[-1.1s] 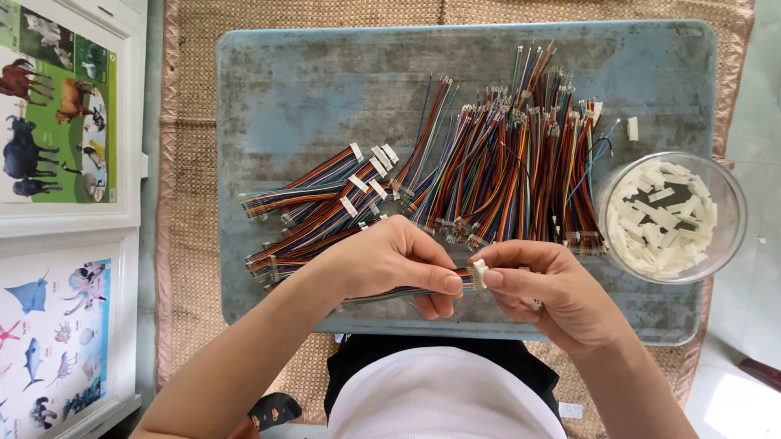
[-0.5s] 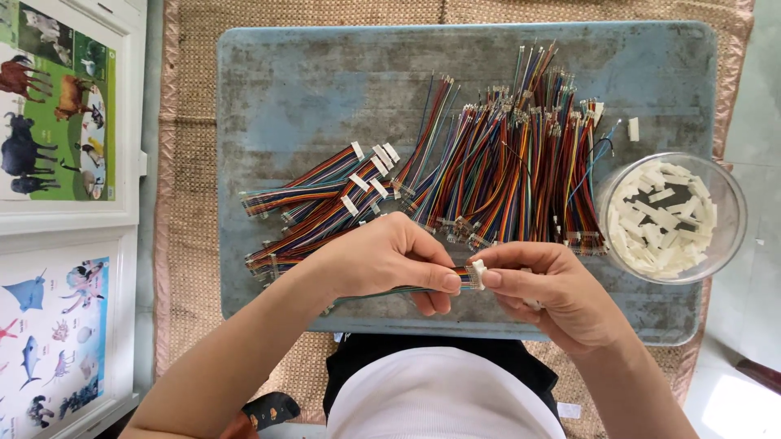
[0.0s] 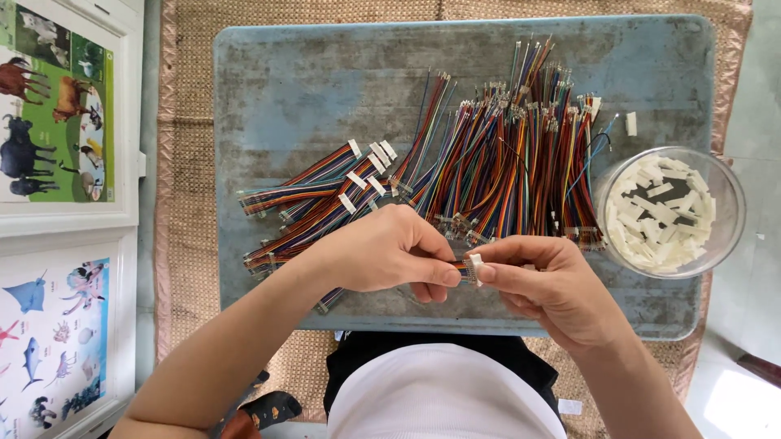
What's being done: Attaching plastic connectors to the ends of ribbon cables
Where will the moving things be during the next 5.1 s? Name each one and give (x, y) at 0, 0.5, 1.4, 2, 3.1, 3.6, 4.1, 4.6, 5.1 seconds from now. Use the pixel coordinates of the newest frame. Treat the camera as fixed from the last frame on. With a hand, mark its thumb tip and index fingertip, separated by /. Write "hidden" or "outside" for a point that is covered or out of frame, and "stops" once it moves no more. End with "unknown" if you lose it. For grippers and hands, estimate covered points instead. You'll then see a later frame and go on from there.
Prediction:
rainbow ribbon cable: (388, 280) (388, 279) (422, 257) (414, 256) (304, 210) stops
white plastic connector: (476, 268) (472, 262) (464, 257) (453, 251) (326, 163) stops
rainbow ribbon cable: hidden hidden hidden hidden (473, 165) (448, 172) (445, 176) (424, 198) (422, 184)
small white plastic connectors: (528, 284) (524, 269) (511, 271) (502, 268) (485, 263) hidden hidden hidden hidden
left hand: (450, 278)/(457, 284) (456, 277)/(461, 282) (447, 265)/(446, 284) (438, 263)/(435, 281) (457, 224)/(449, 219) (466, 240)/(477, 226) (467, 244)/(485, 227) (439, 187)/(457, 198) (465, 233)/(476, 223)
right hand: (479, 274)/(471, 255) (480, 271)/(475, 252) (460, 264)/(462, 251) (457, 259)/(457, 247) (464, 218)/(442, 227) (459, 254)/(455, 254) (462, 261)/(463, 266) (449, 274)/(450, 277) (451, 261)/(447, 262)

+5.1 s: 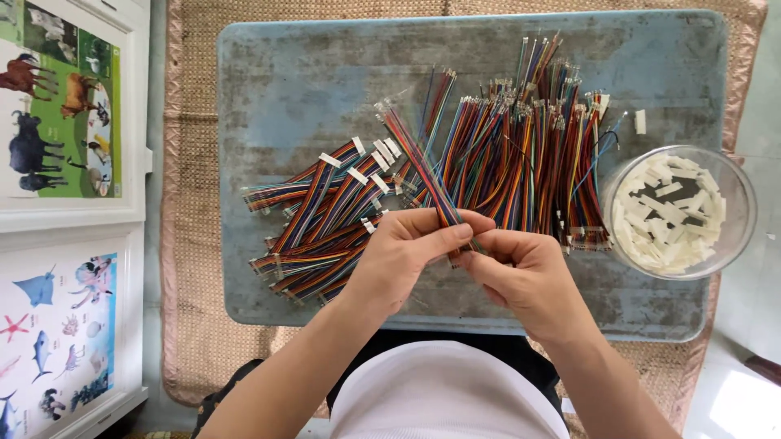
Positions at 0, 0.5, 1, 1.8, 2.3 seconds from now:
rainbow ribbon cable: (426, 180) (435, 189) (430, 223) (429, 279) (425, 279)
left hand: (469, 230)/(480, 220) (464, 231)/(474, 227) (419, 162)/(441, 156) (478, 241)/(484, 247) (476, 244)/(474, 254)
right hand: (454, 258)/(450, 259) (462, 268)/(458, 270) (461, 299)/(442, 297) (493, 208)/(462, 221) (496, 212)/(465, 216)

